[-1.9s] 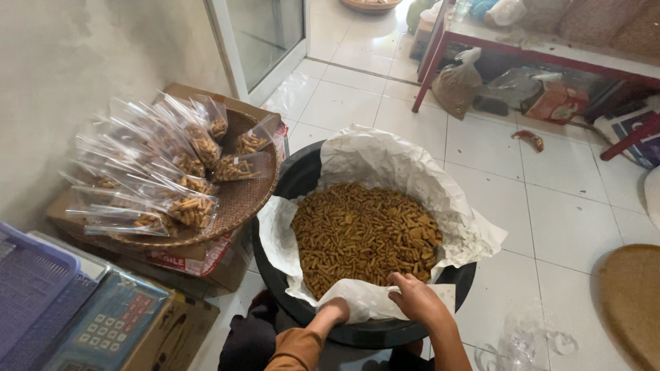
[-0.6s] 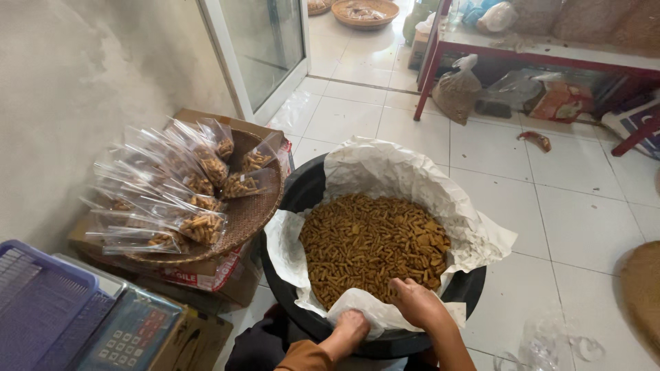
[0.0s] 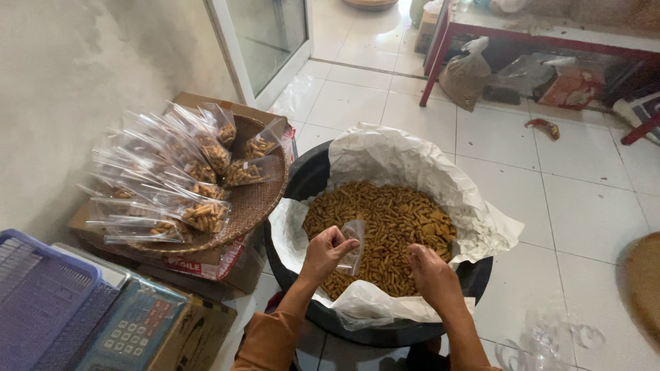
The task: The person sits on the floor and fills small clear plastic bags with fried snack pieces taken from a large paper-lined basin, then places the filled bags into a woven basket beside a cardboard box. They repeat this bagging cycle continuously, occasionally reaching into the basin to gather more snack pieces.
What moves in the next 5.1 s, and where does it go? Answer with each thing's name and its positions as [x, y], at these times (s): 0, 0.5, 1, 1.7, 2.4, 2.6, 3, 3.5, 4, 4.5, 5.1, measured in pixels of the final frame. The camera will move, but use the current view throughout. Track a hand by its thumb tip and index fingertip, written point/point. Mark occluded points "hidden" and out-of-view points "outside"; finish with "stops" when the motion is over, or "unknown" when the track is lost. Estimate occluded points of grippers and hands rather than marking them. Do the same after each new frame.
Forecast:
small clear plastic bag: [350, 247] [362, 254] [366, 258] [354, 247] [318, 218] [312, 214] [319, 218] [333, 229] [331, 223] [335, 237] [329, 219]
handful of fried snack sticks: hidden hidden hidden hidden hidden hidden hidden [357, 228] [341, 224] [340, 220] hidden
left hand: [358, 241]/[339, 247] [368, 253]/[357, 254] [357, 254]/[358, 250] [338, 246]/[349, 229] [310, 216]/[310, 201] [303, 214]/[305, 203] [309, 218]/[312, 207] [320, 233]/[325, 224] [325, 231]/[326, 225] [331, 229]/[331, 224] [320, 214]/[318, 209]
right hand: [411, 257]/[409, 248] [375, 261]/[375, 245] [356, 282]/[355, 278] [374, 256]/[375, 239] [353, 221]/[363, 214] [326, 225]/[346, 209] [326, 266]/[326, 247] [369, 223]/[364, 220] [351, 218]/[352, 213] [348, 219]/[351, 215] [362, 205]/[362, 209]

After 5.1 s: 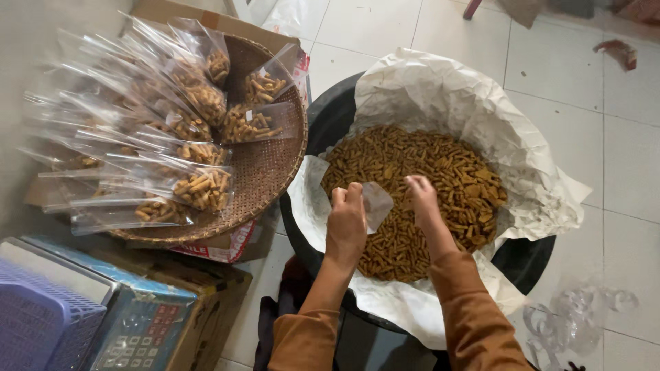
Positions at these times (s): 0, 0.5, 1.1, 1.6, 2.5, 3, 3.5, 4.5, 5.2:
small clear plastic bag: [374, 206] [369, 212] [373, 212] [370, 215] [364, 205] [380, 210] [383, 220] [337, 181] [231, 153]
handful of fried snack sticks: hidden hidden [404, 205] [368, 210] hidden hidden hidden hidden hidden
left hand: [362, 198]/[360, 191] [356, 205]/[361, 188] [358, 213]/[363, 190] [356, 209]/[360, 190] [349, 202]/[351, 180] [367, 211]/[371, 188] [374, 211]/[378, 189] [325, 186]/[321, 165] [189, 141]/[195, 114]
right hand: [407, 173]/[404, 176] [350, 265]/[352, 234] [404, 214]/[406, 195] [380, 210]/[371, 202] [344, 251]/[337, 227] [387, 253]/[385, 249] [391, 209]/[392, 197] [380, 267]/[376, 260] [443, 305]/[441, 281]

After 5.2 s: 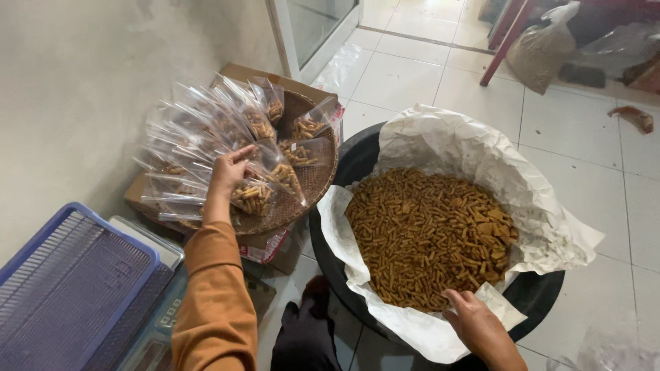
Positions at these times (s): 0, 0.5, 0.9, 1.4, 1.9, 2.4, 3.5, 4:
left hand: [252, 155]/[259, 137] [246, 150]/[242, 142] outside/[385, 366] [406, 331]/[405, 326] [424, 330]/[422, 327] [427, 339]/[425, 337] [434, 340]/[436, 330] [425, 334]/[418, 321]
right hand: [447, 317]/[446, 295] [438, 315]/[435, 290] [441, 308]/[438, 290] [442, 310]/[441, 289] [444, 308]/[441, 288] [442, 310]/[441, 288] [438, 308]/[440, 288] [436, 305]/[438, 286]

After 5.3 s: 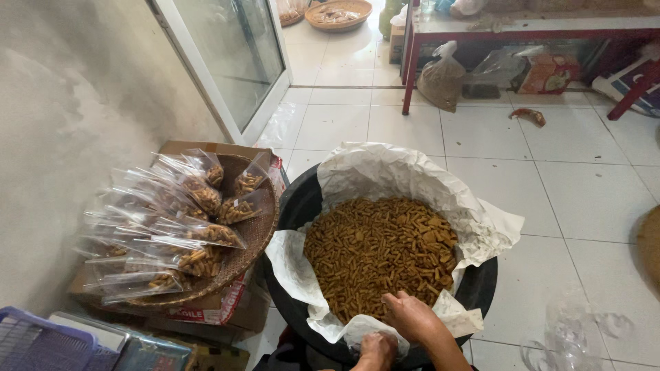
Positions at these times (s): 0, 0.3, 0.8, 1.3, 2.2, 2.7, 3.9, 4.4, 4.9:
small clear plastic bag: hidden hidden [346, 243] [338, 257] [372, 295] [380, 313] [382, 316] [371, 298] [370, 275]
left hand: [395, 341]/[393, 343] [393, 351]/[389, 350] [316, 240]/[317, 243] [328, 247]/[331, 250] [381, 280]/[370, 286] [384, 284]/[381, 290] [386, 291]/[388, 285] [377, 293]/[374, 289] [371, 293]/[374, 292]
right hand: [387, 320]/[387, 299] [391, 315]/[389, 299] [385, 310]/[385, 300] [360, 332]/[361, 318] [375, 279]/[380, 267] [381, 277]/[384, 276] [383, 272]/[384, 270] [368, 279]/[367, 268] [352, 299]/[349, 287]

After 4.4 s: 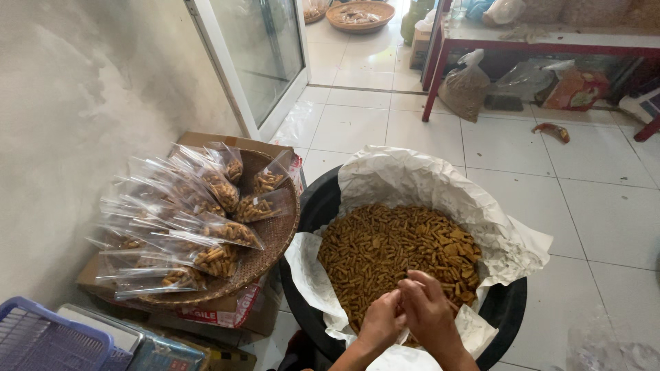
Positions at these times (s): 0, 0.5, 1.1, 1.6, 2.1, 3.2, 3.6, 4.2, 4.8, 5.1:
small clear plastic bag: [403, 314] [402, 289] [375, 282] [391, 291] [389, 297] [313, 230] [328, 243] [344, 251] [343, 255] [348, 260]
left hand: [408, 309]/[403, 303] [401, 308]/[403, 307] [392, 307]/[394, 305] [389, 309]/[393, 299] [391, 307]/[396, 290] [315, 253]/[315, 237] [321, 253]/[321, 240] [338, 258]/[341, 233] [341, 266]/[341, 241] [344, 268]/[345, 246]
right hand: [403, 294]/[403, 283] [384, 315]/[382, 301] [397, 331]/[389, 321] [393, 328]/[391, 315] [398, 330]/[396, 321] [329, 254]/[330, 235] [361, 301]/[347, 295] [344, 311]/[347, 293] [357, 323]/[372, 302] [356, 316]/[356, 311]

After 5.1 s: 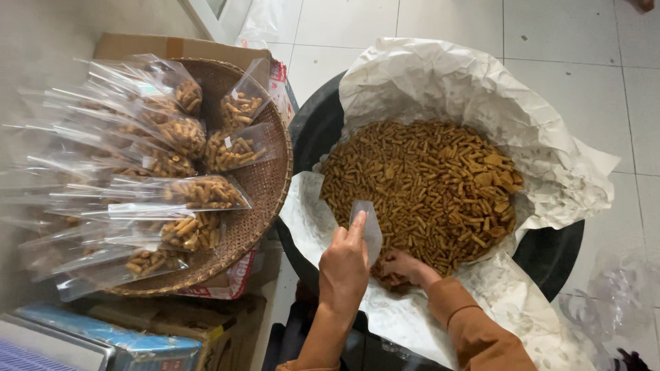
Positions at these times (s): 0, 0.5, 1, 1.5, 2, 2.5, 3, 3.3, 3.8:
small clear plastic bag: [366, 231] [363, 230] [350, 226] [365, 232] [384, 239] [378, 232] [374, 226] [372, 225] [370, 232]
handful of fried snack sticks: [391, 274] [403, 220] [379, 230] hidden hidden hidden hidden hidden hidden
handful of fried snack sticks: hidden hidden hidden hidden hidden hidden hidden [389, 249] [371, 216]
left hand: [361, 241]/[362, 211] [360, 247]/[358, 218] [358, 233]/[350, 217] [359, 227]/[353, 231] [360, 237]/[364, 225] [361, 232]/[362, 211] [358, 224]/[356, 203] [357, 228]/[353, 204] [366, 227]/[365, 209]
right hand: [372, 269]/[371, 261] [428, 210]/[409, 200] [415, 225]/[388, 229] [427, 185]/[411, 202] [356, 265]/[379, 244] [360, 282]/[369, 249] [362, 283]/[366, 264] [381, 245]/[382, 237] [372, 228]/[375, 205]

